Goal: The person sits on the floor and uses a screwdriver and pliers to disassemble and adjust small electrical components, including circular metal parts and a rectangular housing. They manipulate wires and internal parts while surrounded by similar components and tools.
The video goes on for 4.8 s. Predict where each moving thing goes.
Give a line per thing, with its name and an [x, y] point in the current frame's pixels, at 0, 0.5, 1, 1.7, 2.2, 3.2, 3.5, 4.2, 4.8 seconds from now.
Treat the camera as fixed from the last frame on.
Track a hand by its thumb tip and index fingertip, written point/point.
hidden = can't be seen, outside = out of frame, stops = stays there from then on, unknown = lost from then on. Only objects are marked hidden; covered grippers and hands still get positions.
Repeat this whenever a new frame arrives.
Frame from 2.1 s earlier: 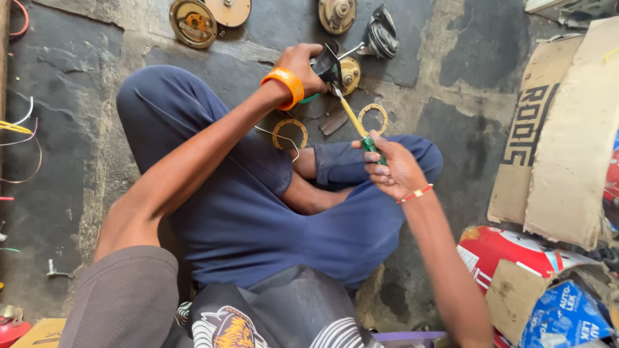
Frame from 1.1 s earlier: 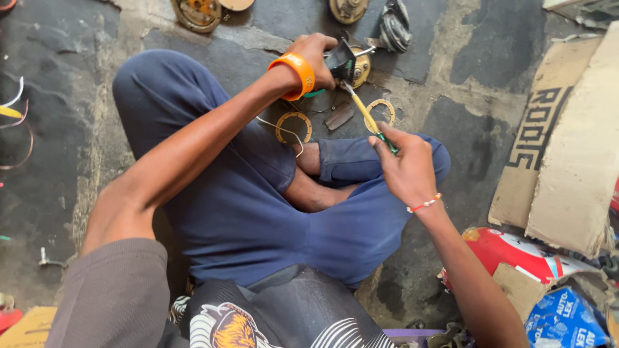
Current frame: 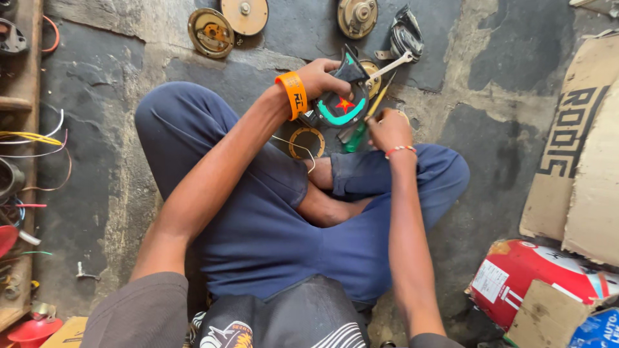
black snail horn with brass back and green trim: [344, 93] [345, 101] [340, 70] [347, 82] [344, 85] [342, 95] [344, 91] [345, 116] [343, 124]
screwdriver with green handle and yellow shaft: [368, 116] [392, 80] stops
small silver wrench: [390, 67] [393, 86] [375, 119] [366, 127] [360, 133] [360, 133] [360, 133] [360, 133] hidden
left hand: [348, 94]/[358, 85] [354, 107]/[356, 98] [339, 85]/[337, 67] [336, 92]/[333, 65] [338, 92]/[348, 66] [348, 99]/[335, 79] [345, 101]/[344, 72] [356, 128]/[354, 99] [352, 139]/[352, 110]
right hand: [371, 115]/[377, 121] [389, 92]/[380, 91] [368, 129]/[372, 131] [341, 123]/[346, 119] [362, 115]/[363, 111] [376, 92]/[376, 95] [380, 93]/[382, 96] [381, 101]/[385, 94] [368, 112]/[368, 106]

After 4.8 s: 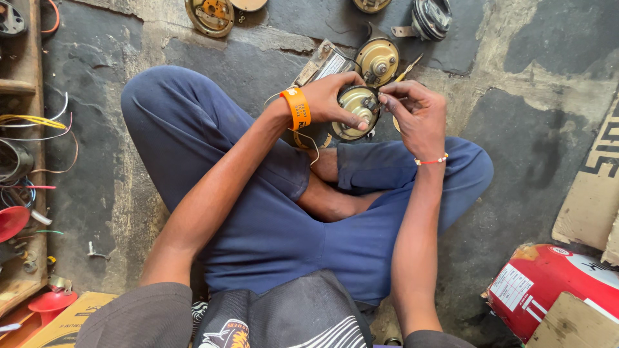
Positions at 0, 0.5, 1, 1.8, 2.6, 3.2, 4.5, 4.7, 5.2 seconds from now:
black snail horn with brass back and green trim: [354, 112] [349, 117] stops
right hand: [383, 97]/[383, 90] [377, 108]/[372, 98] [375, 112]/[367, 101] stops

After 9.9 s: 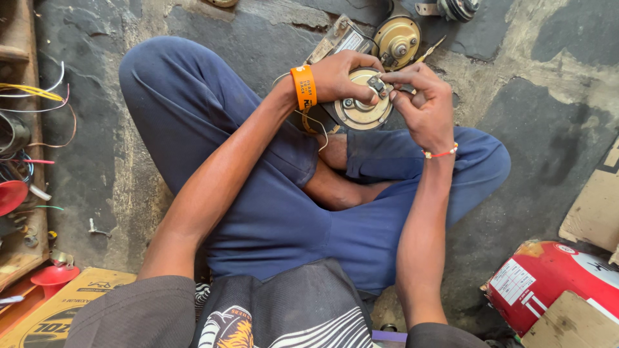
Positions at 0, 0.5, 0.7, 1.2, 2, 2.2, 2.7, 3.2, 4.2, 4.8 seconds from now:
black snail horn with brass back and green trim: [364, 100] [362, 100] [363, 98] [376, 51] [354, 31] [353, 29] [355, 33] [353, 34] [348, 23] [361, 42]
small silver wrench: hidden hidden hidden [388, 108] [394, 100] [410, 90] [409, 57] [403, 56] [382, 68] [401, 76]
left hand: [372, 101]/[380, 81] [371, 103]/[379, 84] [373, 103]/[382, 65] outside [359, 7]/[367, 8] [357, 5]/[364, 9] [368, 17]/[366, 14] [363, 19]/[365, 15] [350, 5]/[356, 5] [369, 28]/[374, 33]
right hand: [390, 96]/[387, 79] [390, 96]/[388, 81] [391, 90]/[392, 66] [405, 73]/[403, 48] [393, 102]/[406, 92] [404, 97]/[416, 78] [410, 54]/[438, 36] [406, 55]/[418, 44] [387, 75]/[379, 71] [401, 70]/[401, 75]

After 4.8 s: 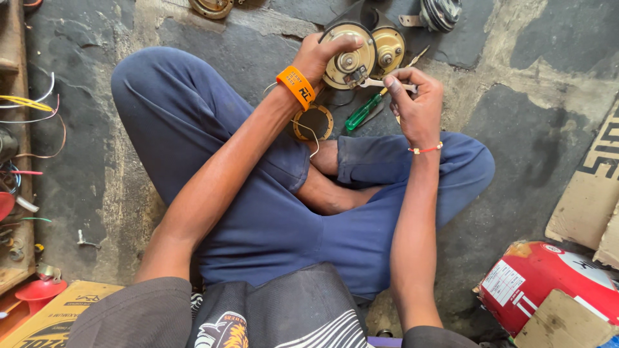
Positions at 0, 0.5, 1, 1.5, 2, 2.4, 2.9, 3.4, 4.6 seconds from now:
black snail horn with brass back and green trim: [347, 53] [341, 46] [331, 33] [343, 47] [348, 51] [345, 45] [343, 44] [350, 53] [337, 44]
small silver wrench: [386, 84] [382, 80] [352, 75] [387, 81] [386, 88] [362, 93] [370, 97] [392, 90] [366, 84]
left hand: [355, 40]/[360, 45] [345, 30]/[349, 34] [330, 17]/[337, 18] [347, 29]/[354, 34] [355, 35]/[361, 39] [349, 29]/[354, 33] [344, 27]/[352, 30] [359, 39]/[364, 40] [340, 27]/[346, 27]
right hand: [386, 79]/[387, 84] [379, 73]/[374, 75] [351, 74]/[345, 69] [384, 78]/[384, 78] [379, 88]/[376, 86] [359, 88]/[355, 96] [365, 98]/[355, 93] [388, 93]/[384, 82] [367, 74]/[364, 74]

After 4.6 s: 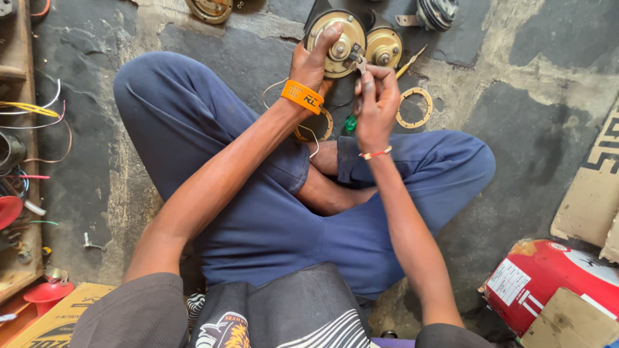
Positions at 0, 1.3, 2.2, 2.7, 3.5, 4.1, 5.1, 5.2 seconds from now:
black snail horn with brass back and green trim: [335, 43] [347, 56] [335, 46] [330, 37] [347, 53] [347, 53] [335, 39] [336, 41]
small silver wrench: [365, 82] [382, 91] [368, 84] [354, 79] [385, 89] [380, 89] [380, 78] [381, 95]
left hand: [337, 26]/[344, 26] [359, 42]/[359, 47] [340, 26]/[343, 35] [328, 21]/[336, 26] [356, 34]/[360, 45] [352, 37]/[356, 43] [334, 20]/[341, 23] [335, 19]/[344, 23]
right hand: [365, 72]/[363, 72] [373, 91]/[372, 84] [366, 74]/[367, 77] [358, 76]/[356, 78] [376, 87]/[375, 82] [371, 85]/[373, 86] [376, 77]/[372, 80] [376, 90]/[372, 91]

